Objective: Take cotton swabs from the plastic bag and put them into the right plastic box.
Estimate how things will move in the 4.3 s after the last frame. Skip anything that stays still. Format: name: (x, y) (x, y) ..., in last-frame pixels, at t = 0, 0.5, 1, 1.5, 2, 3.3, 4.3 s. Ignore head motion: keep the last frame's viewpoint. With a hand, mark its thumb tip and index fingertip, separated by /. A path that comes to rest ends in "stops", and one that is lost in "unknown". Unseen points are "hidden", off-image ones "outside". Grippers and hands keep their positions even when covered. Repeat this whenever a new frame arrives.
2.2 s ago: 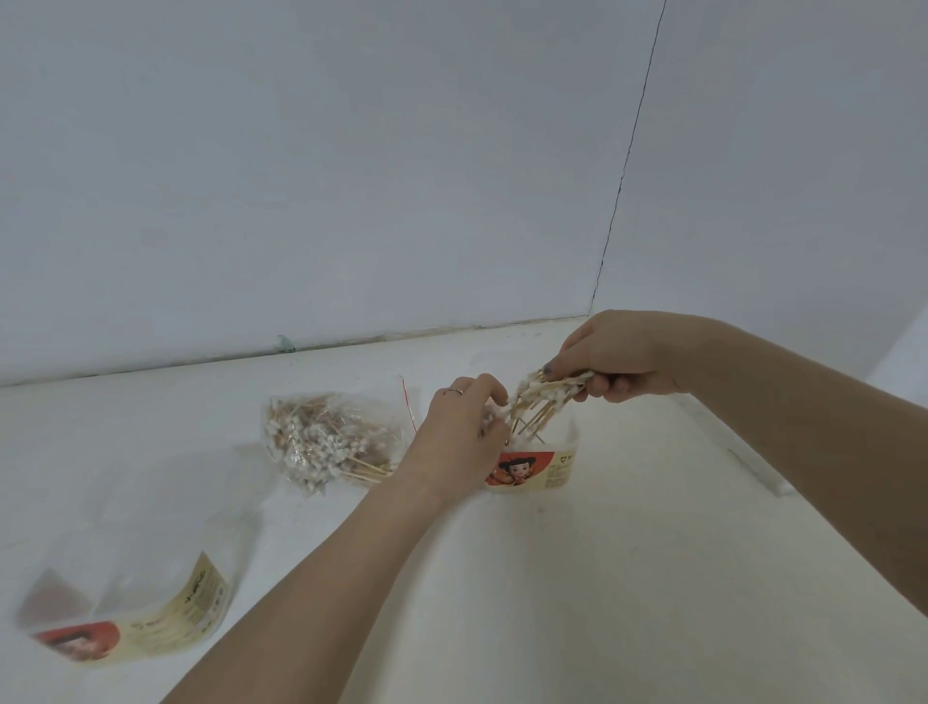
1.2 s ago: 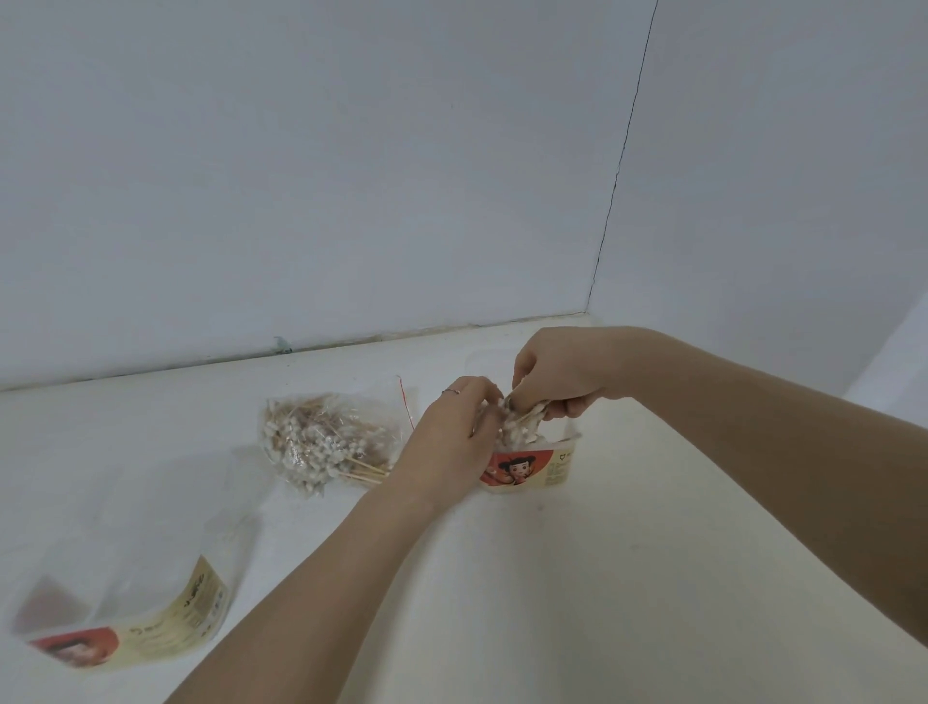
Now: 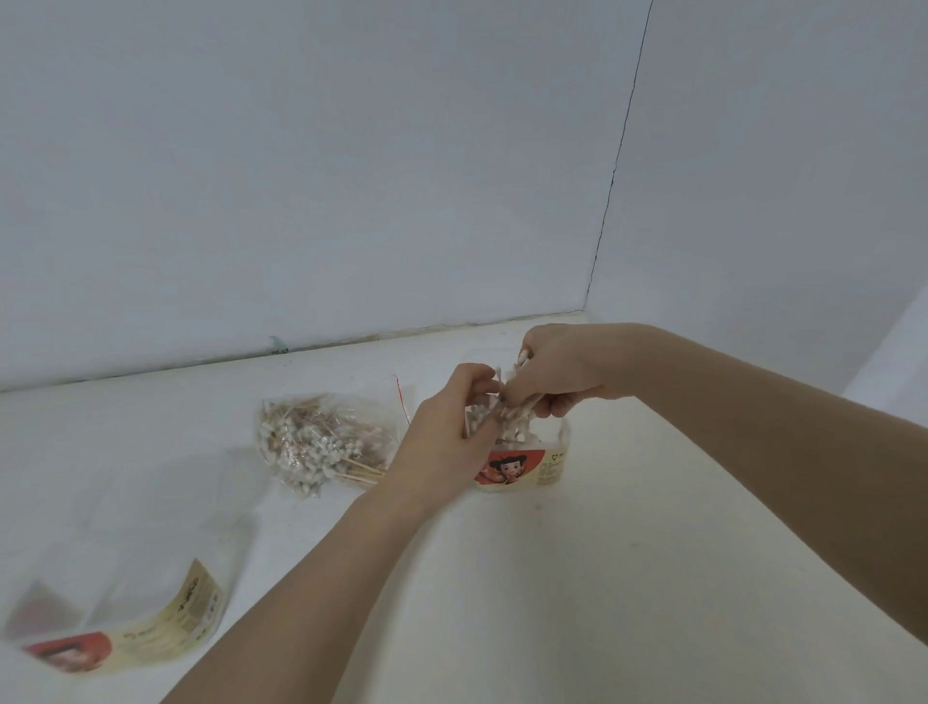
left hand: (487, 410)/(494, 375) (474, 409)/(491, 373) (470, 395)/(484, 386) (476, 396)/(483, 382) (474, 354)/(477, 344) (492, 398)/(473, 367) (492, 365)/(490, 380)
right hand: (515, 400)/(522, 406) (507, 358)/(504, 377) (516, 357)/(545, 392) (521, 343)/(521, 384) (531, 371)/(520, 374) (522, 401)/(513, 378) (530, 377)/(518, 388)

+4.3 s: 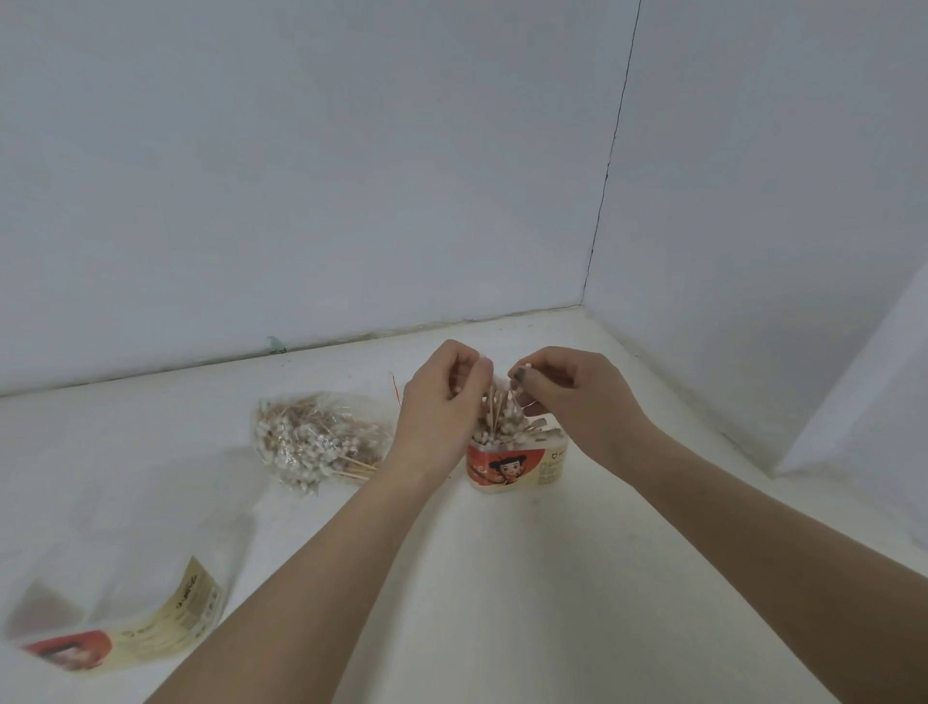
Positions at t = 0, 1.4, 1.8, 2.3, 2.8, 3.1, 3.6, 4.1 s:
left hand: (486, 360)/(485, 376) (468, 342)/(469, 353) (485, 389)/(488, 398) (477, 375)/(477, 379) (468, 390)/(474, 381) (472, 381)/(481, 375) (441, 391)/(470, 376) (458, 399)/(473, 380)
right hand: (524, 372)/(512, 383) (493, 361)/(493, 389) (500, 384)/(494, 392) (493, 380)/(492, 389) (506, 371)/(500, 381) (501, 388)/(495, 391) (507, 366)/(506, 367) (487, 381)/(489, 369)

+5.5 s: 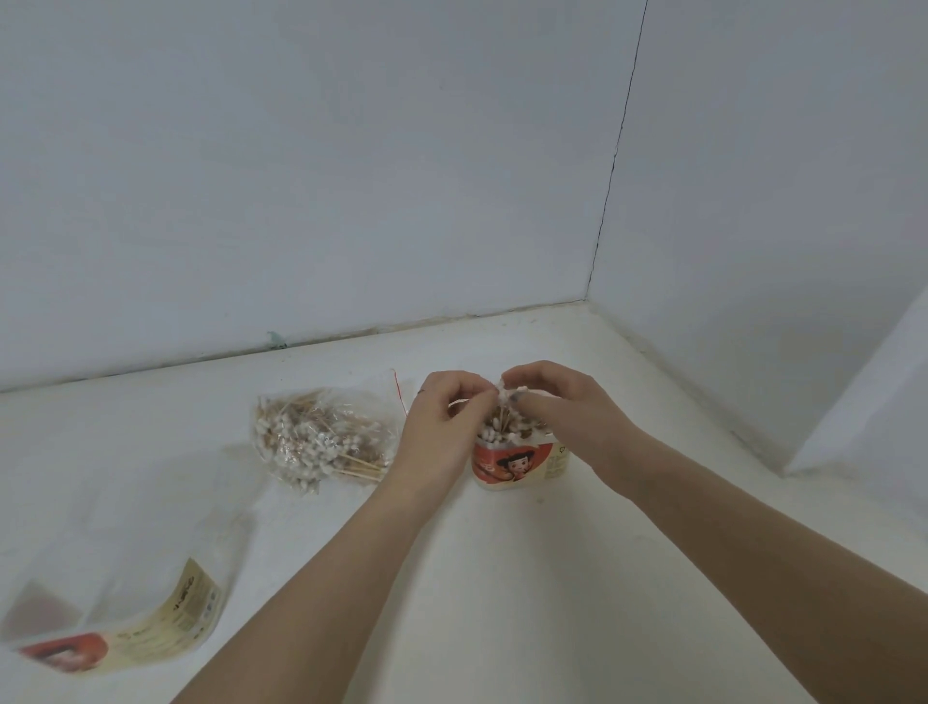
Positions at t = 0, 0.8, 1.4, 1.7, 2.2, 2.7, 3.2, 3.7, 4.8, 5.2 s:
left hand: (490, 391)/(499, 396) (499, 387)/(504, 397) (501, 373)/(504, 387) (491, 389)/(497, 383) (472, 390)/(494, 387) (492, 379)/(505, 389) (495, 385)/(502, 389) (499, 384)/(502, 375) (504, 395)/(499, 404) (492, 399)/(503, 396)
right hand: (514, 392)/(500, 378) (521, 375)/(516, 396) (524, 385)/(516, 395) (519, 383)/(517, 393) (508, 381)/(512, 392) (513, 372)/(499, 395) (532, 374)/(515, 381) (554, 396)/(540, 398) (530, 391)/(528, 396) (545, 402)/(524, 392)

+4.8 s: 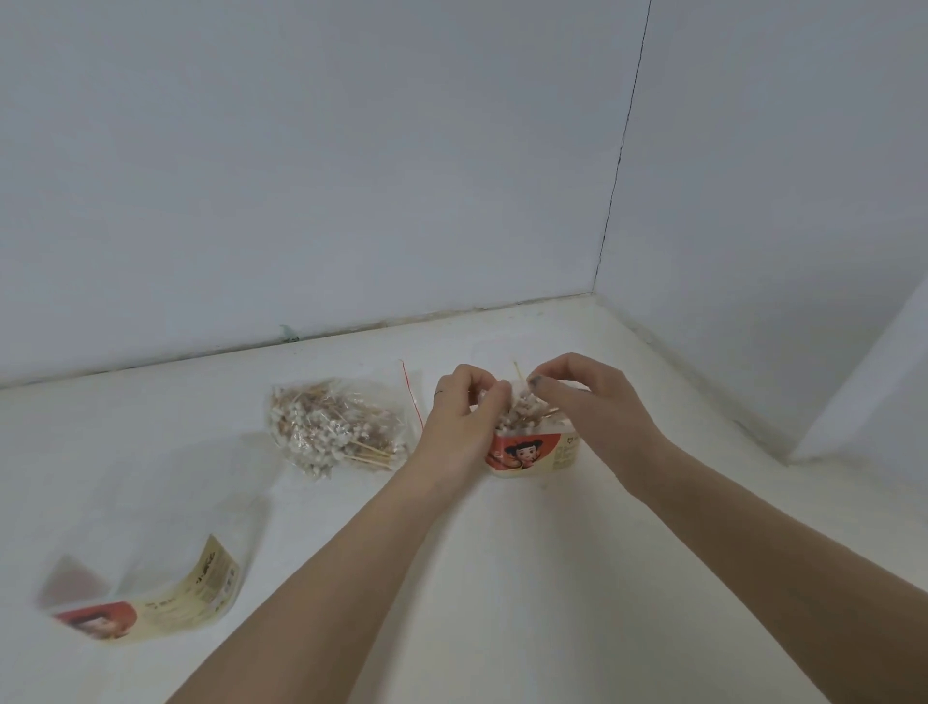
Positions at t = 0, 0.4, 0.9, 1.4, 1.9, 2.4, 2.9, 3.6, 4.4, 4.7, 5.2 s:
left hand: (509, 383)/(504, 392) (497, 388)/(508, 385) (525, 383)/(506, 381) (503, 379)/(508, 386) (517, 396)/(508, 386) (529, 385)/(509, 381) (512, 387)/(514, 394) (553, 385)/(516, 385) (522, 459)/(516, 393) (534, 462)/(511, 394) (539, 456)/(513, 391)
right hand: (534, 379)/(532, 384) (548, 390)/(528, 381) (546, 388)/(535, 386) (536, 397)/(529, 399) (550, 377)/(534, 378) (570, 420)/(556, 401) (548, 400)/(541, 400) (585, 408)/(549, 393) (547, 393)/(517, 389) (541, 403)/(527, 410) (532, 403)/(516, 414)

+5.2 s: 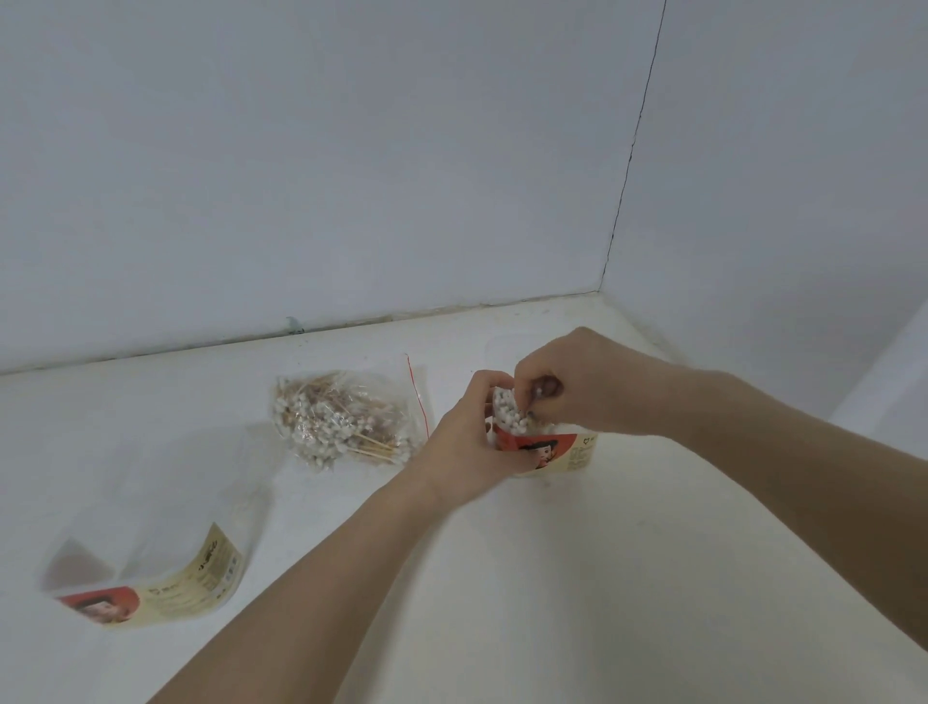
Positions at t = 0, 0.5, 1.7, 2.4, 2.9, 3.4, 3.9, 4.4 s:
bunch of cotton swabs: (513, 414) (525, 414) (543, 419) (542, 421) (543, 421) (539, 421) stops
left hand: (543, 454)/(518, 388) (525, 424)/(521, 401) (527, 400)/(531, 415) (538, 402)/(540, 416) (536, 398)/(530, 409) (532, 407)/(533, 426) (535, 405)/(519, 385) (528, 390)/(516, 381)
right hand: (537, 401)/(521, 411) (562, 400)/(532, 390) (569, 451)/(550, 389) (568, 413)/(555, 417) (562, 398)/(554, 410) (560, 416)/(553, 416) (573, 437)/(554, 391) (563, 444)/(547, 408)

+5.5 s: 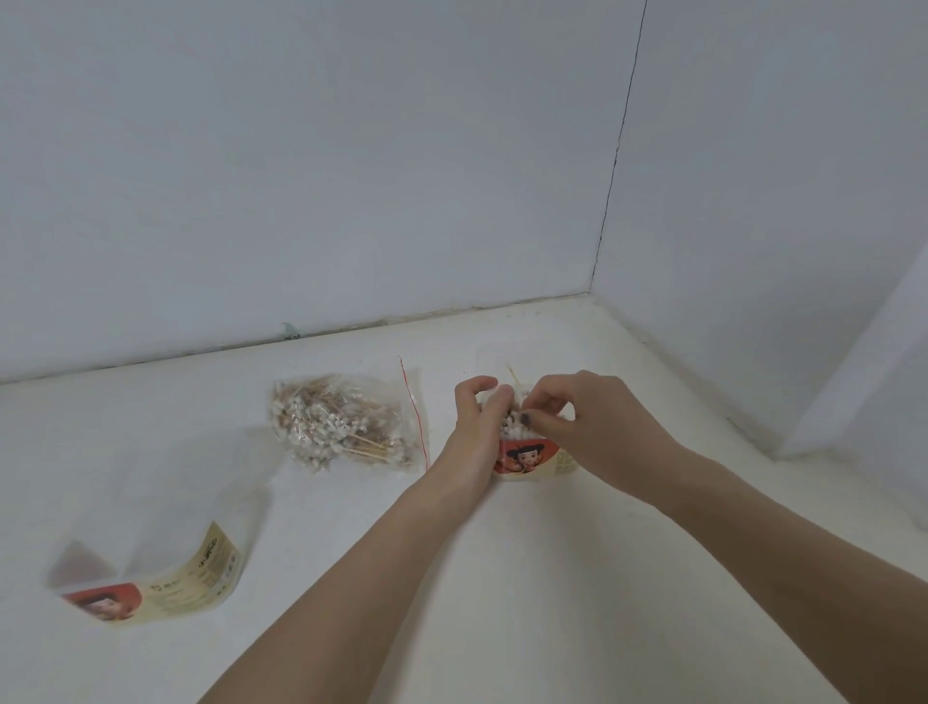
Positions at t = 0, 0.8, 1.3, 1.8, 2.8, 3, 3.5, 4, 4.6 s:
bunch of cotton swabs: (518, 420) (529, 414) (522, 408) (507, 410) (505, 409) (506, 409) (507, 414) (508, 419) (538, 427)
left hand: (505, 386)/(504, 380) (516, 391)/(498, 378) (521, 395)/(498, 380) (514, 399)/(492, 382) (510, 404)/(491, 383) (507, 398)/(491, 382) (482, 373)/(493, 359) (509, 368)/(512, 374) (551, 382)/(559, 391)
right hand: (531, 409)/(523, 420) (560, 389)/(570, 415) (551, 389)/(525, 391) (527, 413)/(521, 412) (553, 367)/(546, 387) (567, 353)/(564, 373) (565, 389)/(577, 394) (536, 393)/(562, 431) (596, 340)/(570, 374)

